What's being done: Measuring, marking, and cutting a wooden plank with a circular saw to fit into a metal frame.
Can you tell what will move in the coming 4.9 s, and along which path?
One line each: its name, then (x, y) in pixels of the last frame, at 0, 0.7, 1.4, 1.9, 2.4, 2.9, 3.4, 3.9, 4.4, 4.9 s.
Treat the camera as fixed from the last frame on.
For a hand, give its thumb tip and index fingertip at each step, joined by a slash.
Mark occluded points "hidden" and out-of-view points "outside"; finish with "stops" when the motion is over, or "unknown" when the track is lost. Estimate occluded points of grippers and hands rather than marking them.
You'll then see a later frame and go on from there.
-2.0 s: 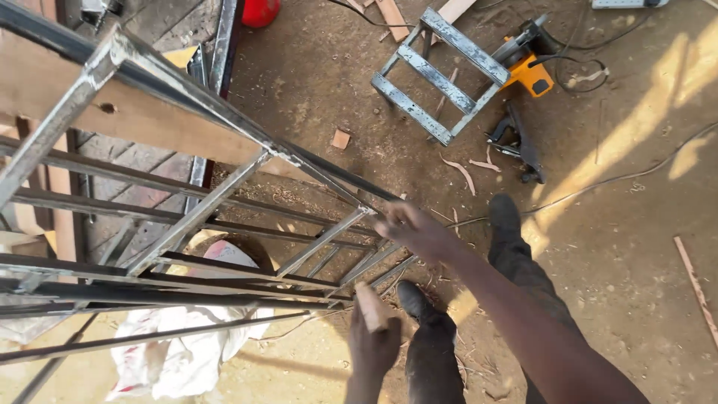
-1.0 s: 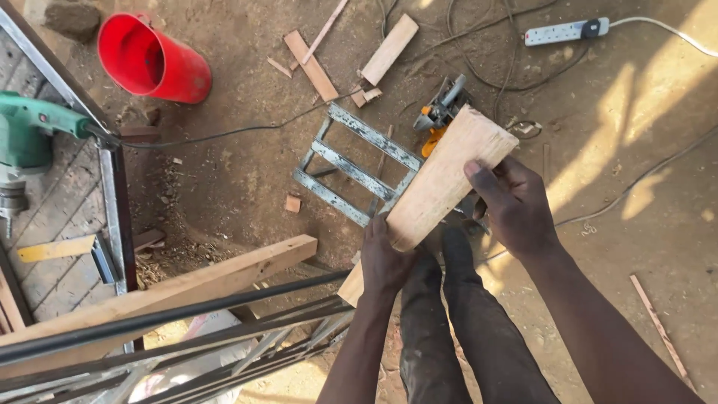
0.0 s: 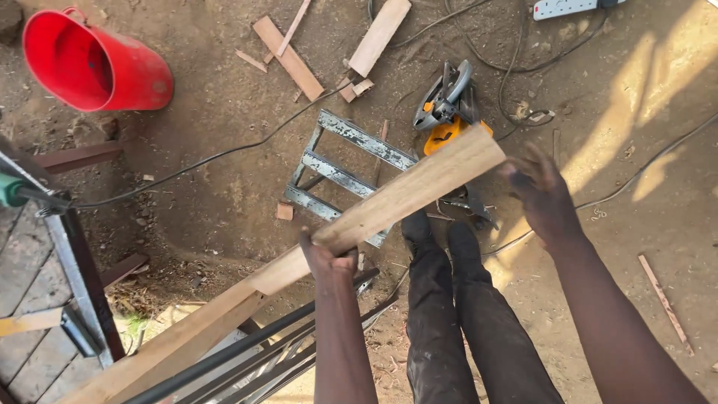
light wooden plank: (381, 210) (370, 191) (366, 192) (365, 187) (355, 186) stops
orange and silver circular saw: (449, 109) (449, 109) (455, 113) (459, 112) (483, 102) (600, 140) (559, 167) (481, 157) (456, 150) (456, 152)
left hand: (307, 225)/(325, 235) (331, 228)/(358, 232) (349, 204)/(356, 227) (354, 201)/(350, 211) (393, 190)/(379, 198) (539, 138)/(521, 160) (485, 131)/(490, 174) (435, 153)/(439, 164) (405, 142)/(412, 151) (404, 151)/(410, 160)
right hand: (506, 165)/(520, 145) (418, 121)/(416, 119) (430, 161)/(429, 147) (448, 159)/(446, 150) (477, 141)/(467, 132) (601, 180)/(581, 148) (576, 239)/(550, 193) (485, 229)/(477, 195) (460, 210)/(451, 185) (463, 217)/(451, 192)

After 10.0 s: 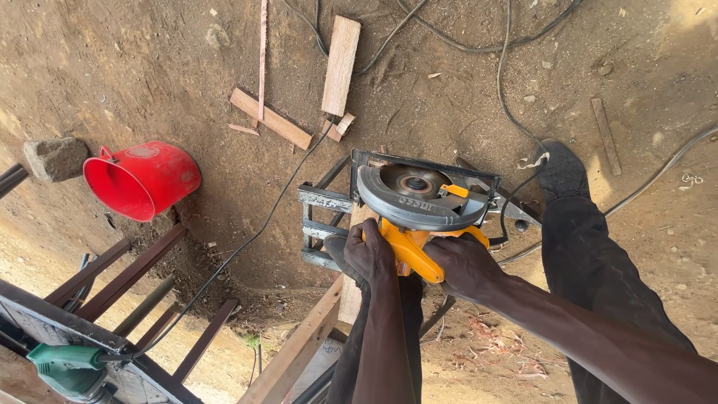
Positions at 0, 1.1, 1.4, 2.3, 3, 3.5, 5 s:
orange and silver circular saw: (421, 212) (415, 211) (413, 210) (408, 210) (402, 208) (400, 207) (443, 225)
left hand: (369, 224)/(378, 231) (365, 223)/(375, 231) (364, 221)/(373, 231) (357, 220)/(367, 230) (356, 221)/(363, 228) (354, 220)/(362, 227) (386, 231)/(397, 241)
right hand: (444, 276)/(425, 259) (440, 275)/(419, 257) (439, 275)/(419, 256) (434, 274)/(413, 254) (426, 274)/(403, 251) (424, 273)/(400, 249) (466, 296)/(442, 264)

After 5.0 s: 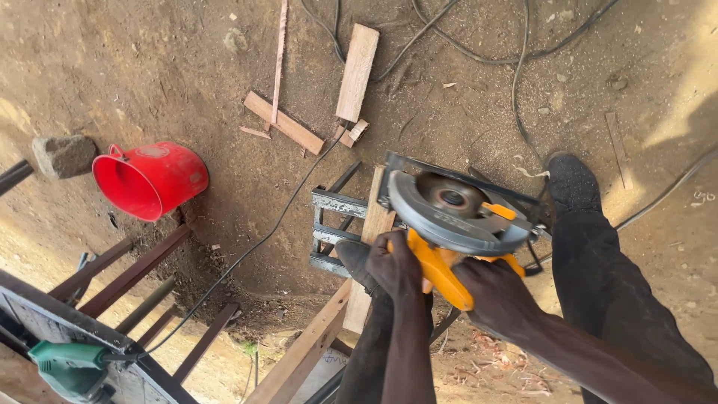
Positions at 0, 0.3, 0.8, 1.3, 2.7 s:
light wooden plank: (371, 245) (371, 245) (371, 245) (361, 248) (365, 286)
orange and silver circular saw: (457, 229) (508, 236) (481, 183) (457, 119) (436, 182)
left hand: (397, 234)/(408, 245) (447, 235)/(455, 243) (402, 223)/(390, 223) (388, 228)/(356, 213) (388, 280)/(355, 279)
right hand: (475, 304)/(452, 270) (528, 317)/(507, 281) (455, 226)/(468, 199) (441, 165)/(451, 154) (448, 264)/(418, 228)

